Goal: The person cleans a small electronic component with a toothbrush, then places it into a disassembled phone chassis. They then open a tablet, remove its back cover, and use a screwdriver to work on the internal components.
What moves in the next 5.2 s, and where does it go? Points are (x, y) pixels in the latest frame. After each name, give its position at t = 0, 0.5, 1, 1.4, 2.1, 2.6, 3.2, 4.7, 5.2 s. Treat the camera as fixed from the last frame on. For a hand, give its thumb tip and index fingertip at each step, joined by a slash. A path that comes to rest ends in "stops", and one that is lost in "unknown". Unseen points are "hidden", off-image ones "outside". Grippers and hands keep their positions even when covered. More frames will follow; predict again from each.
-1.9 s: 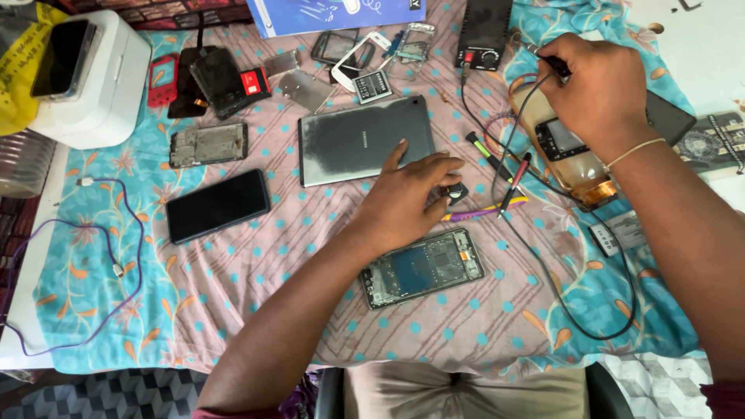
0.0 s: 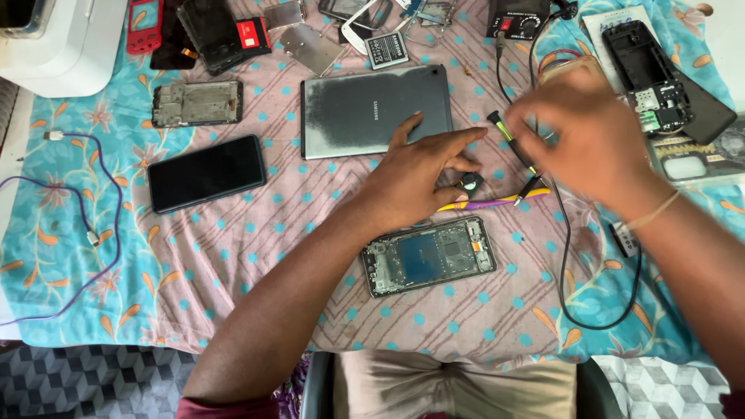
small black component with flex cable: hidden hidden hidden hidden hidden hidden (475, 162) hidden (495, 197)
left hand: (464, 200)/(486, 128) (468, 199)/(485, 131) (470, 195)/(488, 131) (467, 201)/(480, 167) (463, 188)/(461, 177) (456, 161)/(442, 157) (469, 151)/(462, 149) (459, 144)/(442, 143) (461, 174)/(465, 138)

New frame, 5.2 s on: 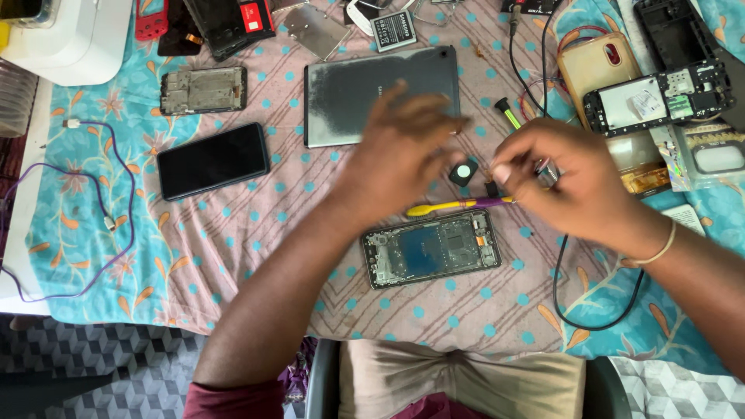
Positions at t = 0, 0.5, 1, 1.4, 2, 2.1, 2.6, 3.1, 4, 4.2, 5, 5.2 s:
Samsung tablet: (380, 95) (383, 92) (392, 100) (392, 100) (392, 100) (392, 100) (397, 91) (432, 218) (441, 266) (434, 267) stops
grey tablet back cover: (380, 95) (383, 92) (392, 100) (392, 100) (392, 100) (392, 100) (397, 91) (432, 218) (441, 266) (434, 267) stops
open phone chassis with blue patch: (431, 248) (431, 248) (431, 248) (432, 246) (280, 208) (274, 221) stops
black square part with silver disc: (463, 171) (463, 171) (463, 171) (463, 171) (464, 172) (469, 169) (499, 157) (529, 144) stops
yellow and purple toothbrush: (470, 204) (470, 204) (512, 148) (572, 141) stops
pink and black pen: hidden (588, 150) (638, 162) (630, 158) (617, 152) stops
left hand: (464, 164)/(468, 125) (397, 150)/(370, 42) (435, 285)/(424, 174) (429, 292)/(427, 207) (312, 231)/(263, 163) (341, 203)/(314, 129) (393, 143)/(406, 34) (406, 271)/(444, 161) (421, 310)/(449, 208) (421, 313)/(440, 206) (423, 225)/(381, 208) (419, 212)/(379, 206)
right hand: (498, 172)/(499, 166) (488, 164)/(496, 153) (535, 108)/(550, 103) (543, 106)/(559, 111) (482, 188)/(478, 174) (481, 192)/(478, 182) (508, 158)/(512, 145) (535, 122)/(544, 115) (479, 213)/(483, 197) (478, 214)/(481, 193) (475, 210)/(478, 189) (474, 209)/(477, 189)

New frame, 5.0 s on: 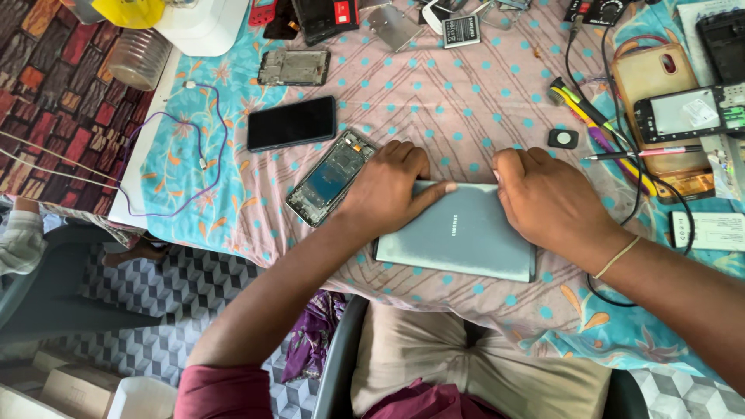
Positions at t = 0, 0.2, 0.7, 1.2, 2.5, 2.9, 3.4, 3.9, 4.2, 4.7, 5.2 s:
Samsung tablet: (454, 228) (452, 229) (455, 228) (464, 232) (479, 234) (479, 234) (480, 235) (489, 226) (487, 222) (495, 227) (492, 229)
grey tablet back cover: (454, 228) (452, 229) (455, 228) (464, 232) (479, 234) (479, 234) (481, 235) (491, 228) (492, 224) (501, 230) (499, 232)
left hand: (451, 195)/(416, 178) (449, 183)/(415, 176) (454, 170)/(410, 177) (445, 167)/(404, 184) (423, 159)/(410, 179) (409, 178)/(402, 188) (403, 297)/(391, 196) (414, 286)/(394, 199) (414, 280)/(397, 201) (414, 279)/(398, 200) (414, 289)/(405, 209)
right hand: (501, 188)/(505, 169) (500, 188)/(504, 168) (501, 188)/(506, 170) (515, 179)/(515, 167) (434, 162)/(441, 150) (444, 145)/(443, 137) (422, 224)/(431, 194) (413, 214)/(418, 194) (426, 206)/(435, 185) (469, 188)/(482, 182) (446, 186)/(458, 184)

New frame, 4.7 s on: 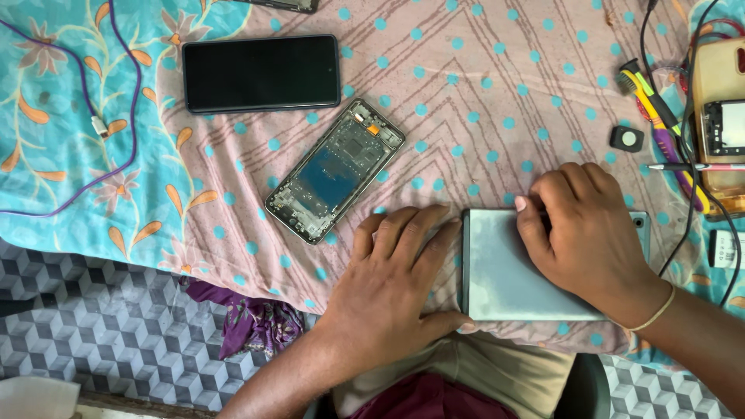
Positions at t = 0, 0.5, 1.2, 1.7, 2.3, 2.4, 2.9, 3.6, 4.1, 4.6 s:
Samsung tablet: (555, 265) (561, 274) (567, 286) (581, 293) (575, 289) (574, 289) (565, 288) (559, 301) stops
grey tablet back cover: (555, 265) (559, 272) (565, 278) (575, 281) (570, 275) (568, 275) (565, 280) outside (580, 408) (447, 16)
left hand: (467, 331)/(449, 224) (466, 344)/(456, 236) (466, 356)/(452, 256) (473, 346)/(455, 260) (478, 344)/(459, 246) (476, 337)/(456, 243) (448, 283)/(449, 238) (499, 376)/(470, 290) (436, 327)/(429, 325) (370, 1)/outside
right hand: (523, 207)/(541, 203) (504, 205)/(520, 205) (447, 228)/(486, 226) (434, 234)/(468, 234) (437, 237)/(468, 243) (435, 237)/(467, 244) (430, 248)/(467, 257) (668, 397)/(704, 408) outside (545, 219)/(548, 207)

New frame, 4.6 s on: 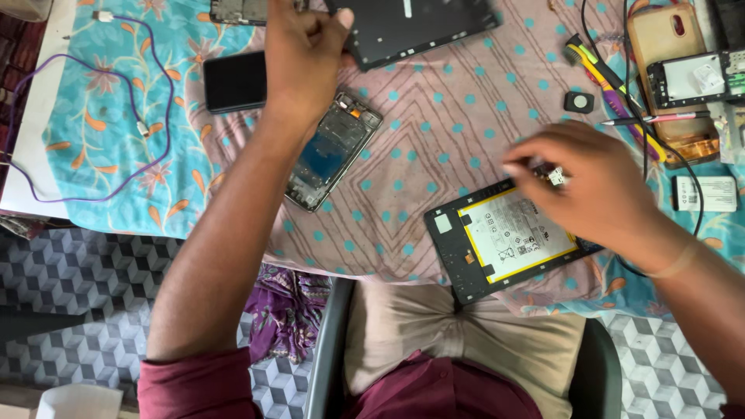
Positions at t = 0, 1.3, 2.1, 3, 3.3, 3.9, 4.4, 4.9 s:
Samsung tablet: (516, 233) (543, 196) (522, 194) (509, 193) (511, 187) (524, 186) (526, 190) (515, 194)
grey tablet back cover: (413, 21) (460, 26) stops
green and black screwdriver: (600, 68) (600, 68) (600, 68) (591, 59) (667, 67) (622, 103) (620, 109) (631, 107)
left hand: (345, 18)/outside (489, 276)/(493, 168) (459, 262)/(480, 149) (475, 286)/(456, 150) (478, 281)/(456, 150) (496, 267)/(453, 138) (496, 270)/(447, 138) (483, 286)/(452, 143)
right hand: (516, 175)/(517, 164) (642, 145)/(642, 136) (668, 117)/(670, 104) (586, 76)/(590, 49) (643, 86)/(677, 48) (600, 127)/(640, 76) (598, 132)/(634, 85) (613, 124)/(649, 75)

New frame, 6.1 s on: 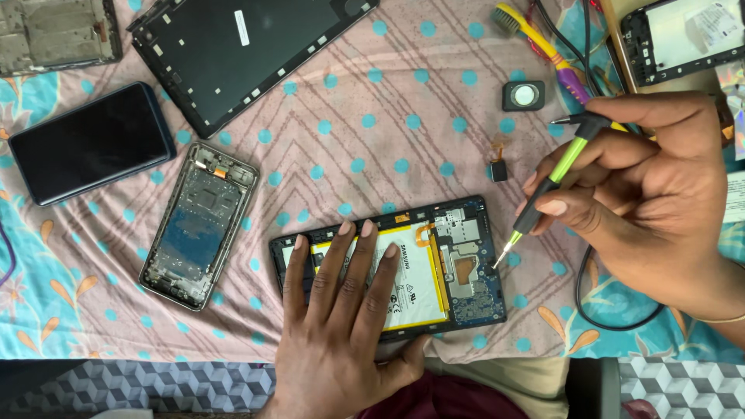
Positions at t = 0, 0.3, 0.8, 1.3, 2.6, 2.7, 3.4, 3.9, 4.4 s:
Samsung tablet: (388, 277) (390, 270) (392, 268) (393, 267) (393, 291) (396, 292) (397, 308) stops
green and black screwdriver: (556, 175) (551, 177) (545, 213) (530, 211) (556, 137) (552, 145) (536, 168) (547, 173) (544, 189)
right hand: (553, 192)/(601, 109) (551, 193)/(597, 114) (551, 229)/(564, 149) (538, 225)/(548, 149) (551, 149)/(606, 82) (545, 160)/(597, 88) (536, 186)/(571, 112) (547, 195)/(557, 146) (544, 215)/(552, 172)

